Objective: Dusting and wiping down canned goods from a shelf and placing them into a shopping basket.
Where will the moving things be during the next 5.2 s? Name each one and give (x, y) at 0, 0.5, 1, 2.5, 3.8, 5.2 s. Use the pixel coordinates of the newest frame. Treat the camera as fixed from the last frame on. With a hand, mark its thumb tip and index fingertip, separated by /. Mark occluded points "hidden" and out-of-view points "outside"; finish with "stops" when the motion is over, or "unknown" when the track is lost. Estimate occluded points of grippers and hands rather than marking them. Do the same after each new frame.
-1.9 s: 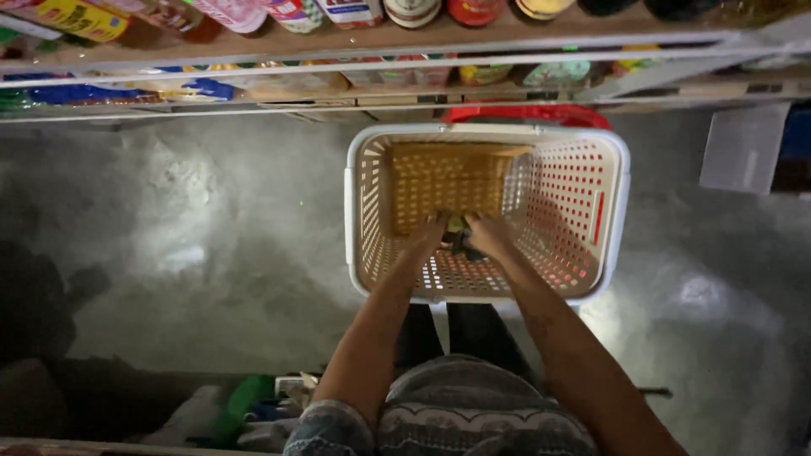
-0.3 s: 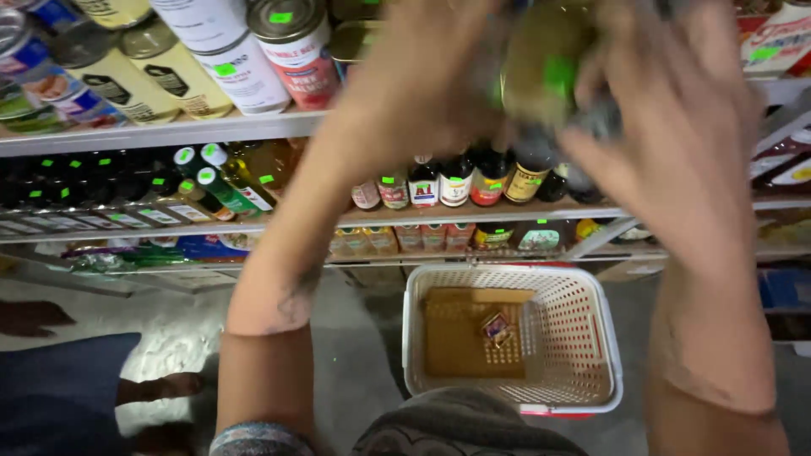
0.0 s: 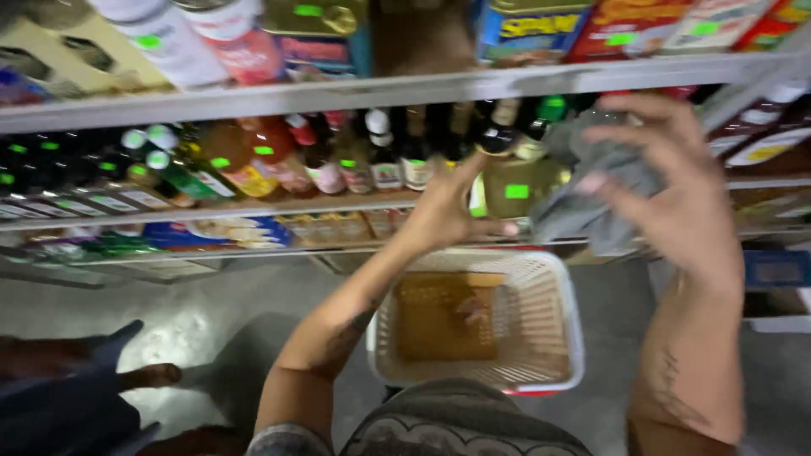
green and purple Prem can: (517, 190) (611, 221) (694, 238) outside outside outside
grey cleaning cloth: (601, 184) (667, 199) (763, 190) outside outside outside
left hand: (512, 229)/(500, 161) (594, 248)/(586, 202) (698, 265)/(679, 220) outside outside outside
right hand: (587, 188)/(590, 142) (612, 250)/(605, 240) (775, 209)/(793, 201) outside outside outside

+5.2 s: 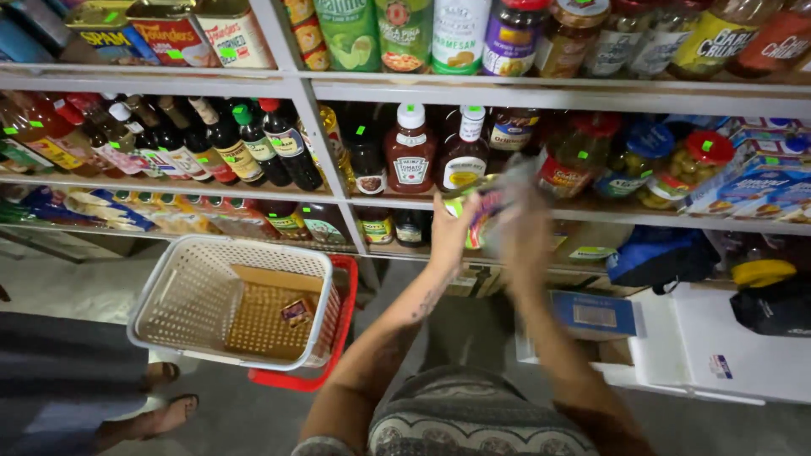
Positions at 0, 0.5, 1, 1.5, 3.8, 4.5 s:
green and purple Prem can: (474, 213) (468, 211) (510, 233) (515, 224) (484, 209) (483, 234)
grey cleaning cloth: (517, 196) (514, 214) (517, 194) (550, 194) (539, 194) (516, 185)
left hand: (489, 207)/(462, 195) (458, 199)/(463, 208) (516, 257)/(505, 216) (529, 238)/(502, 202) (431, 187)/(484, 186) (436, 181)/(476, 191)
right hand: (507, 205)/(515, 191) (479, 231)/(495, 205) (512, 199)/(512, 173) (564, 187)/(552, 177) (535, 198)/(521, 184) (505, 187)/(493, 179)

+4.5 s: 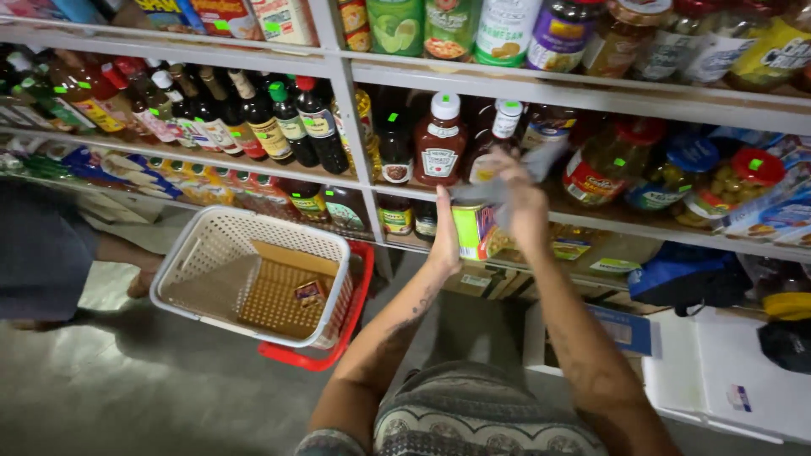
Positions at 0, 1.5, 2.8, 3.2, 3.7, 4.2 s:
green and purple Prem can: (478, 229) (461, 226) hidden (494, 199) (508, 210) (479, 222)
grey cleaning cloth: (513, 184) (487, 196) (535, 204) (535, 211) (538, 216) (533, 234)
left hand: (434, 172)/(476, 186) (475, 235)/(460, 220) (526, 236)/(509, 199) (511, 196)/(493, 197) (504, 196)/(491, 200) (449, 201)/(492, 209)
right hand: (502, 184)/(491, 175) (475, 196)/(469, 175) (504, 211)/(501, 193) (504, 217)/(525, 182) (511, 238)/(530, 207) (493, 247)/(505, 214)

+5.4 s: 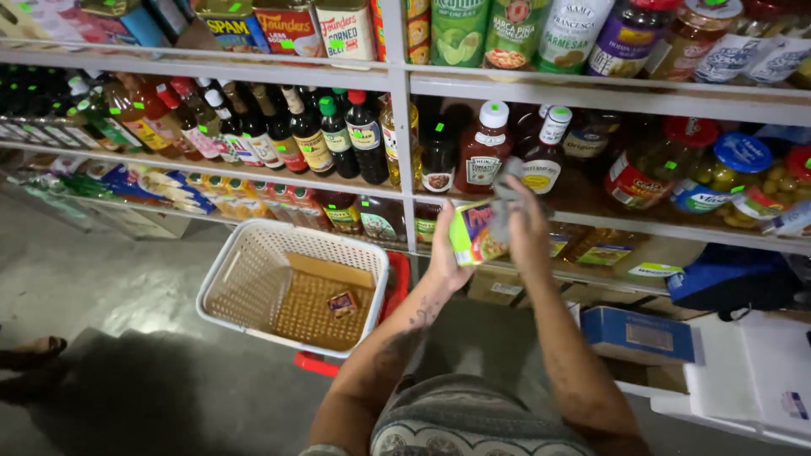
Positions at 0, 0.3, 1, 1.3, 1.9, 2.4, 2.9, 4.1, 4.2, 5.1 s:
green and purple Prem can: (479, 232) (472, 211) (476, 234) (500, 220) (480, 211) (466, 205) (478, 202) (445, 221) (440, 229) (332, 223)
grey cleaning cloth: (507, 203) (527, 207) (510, 199) (546, 227) (502, 191) (524, 199) (535, 185) (456, 227) (453, 220) (325, 212)
left hand: (442, 199)/(479, 207) (437, 183)/(488, 195) (437, 196)/(480, 207) (497, 218)/(482, 189) (490, 230)/(479, 206) (470, 195)/(478, 201) (494, 209)/(461, 189) (451, 203)/(420, 180) (434, 207)/(423, 182) (251, 190)/(303, 192)
right hand: (509, 211)/(509, 182) (482, 224)/(487, 194) (499, 212)/(503, 173) (504, 245)/(523, 215) (471, 216)/(467, 189) (478, 219)/(476, 199) (532, 197)/(535, 197) (450, 231)/(464, 193) (456, 221)/(461, 190) (308, 227)/(326, 193)

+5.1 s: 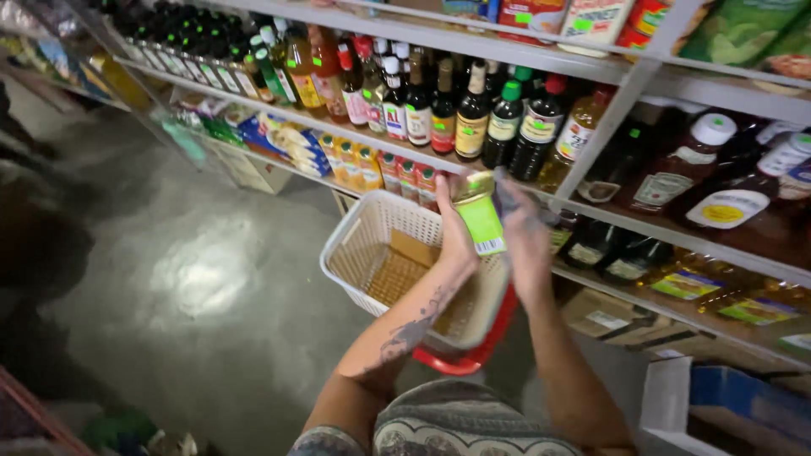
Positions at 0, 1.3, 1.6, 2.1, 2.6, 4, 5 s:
green and purple Prem can: (480, 214) outside outside outside outside stops
grey cleaning cloth: (513, 200) outside outside outside outside (382, 49) (430, 81)
green and purple Prem can: hidden outside outside outside outside (364, 91) (377, 104)
left hand: (432, 164)/(474, 176) outside outside outside outside (376, 124)/(368, 68) (372, 98)/(381, 101)
right hand: (497, 213)/(512, 181) outside outside outside outside (360, 28)/(384, 35) (412, 81)/(426, 81)

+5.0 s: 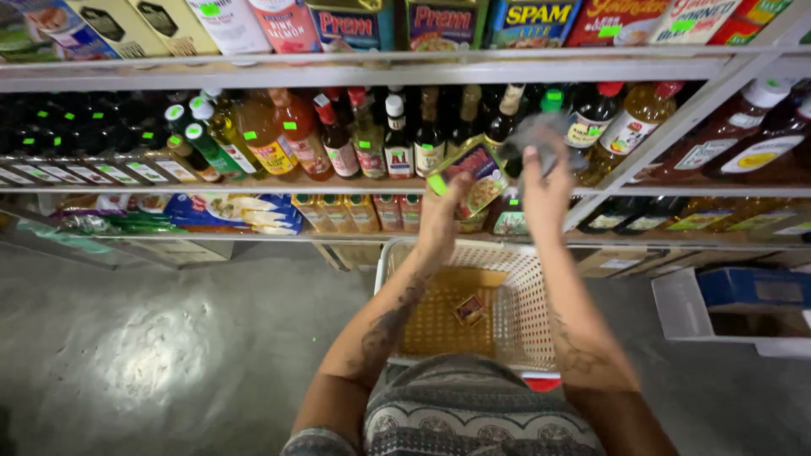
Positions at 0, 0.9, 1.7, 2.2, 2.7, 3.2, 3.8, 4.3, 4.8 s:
grey cleaning cloth: (542, 146) (518, 204) (443, 191) (391, 181) (417, 164) (447, 154) outside outside outside
green and purple Prem can: (470, 181) (468, 202) (409, 201) (387, 202) (397, 176) (414, 171) outside outside outside
left hand: (469, 179)/(461, 172) (453, 198)/(458, 196) (423, 200)/(417, 171) (394, 239)/(389, 149) (360, 153)/(409, 148) (375, 138)/(399, 139) outside outside outside
right hand: (523, 152)/(528, 144) (518, 185)/(511, 179) (450, 206)/(438, 194) (379, 152)/(388, 139) (406, 161)/(423, 138) (438, 159)/(453, 132) outside outside outside

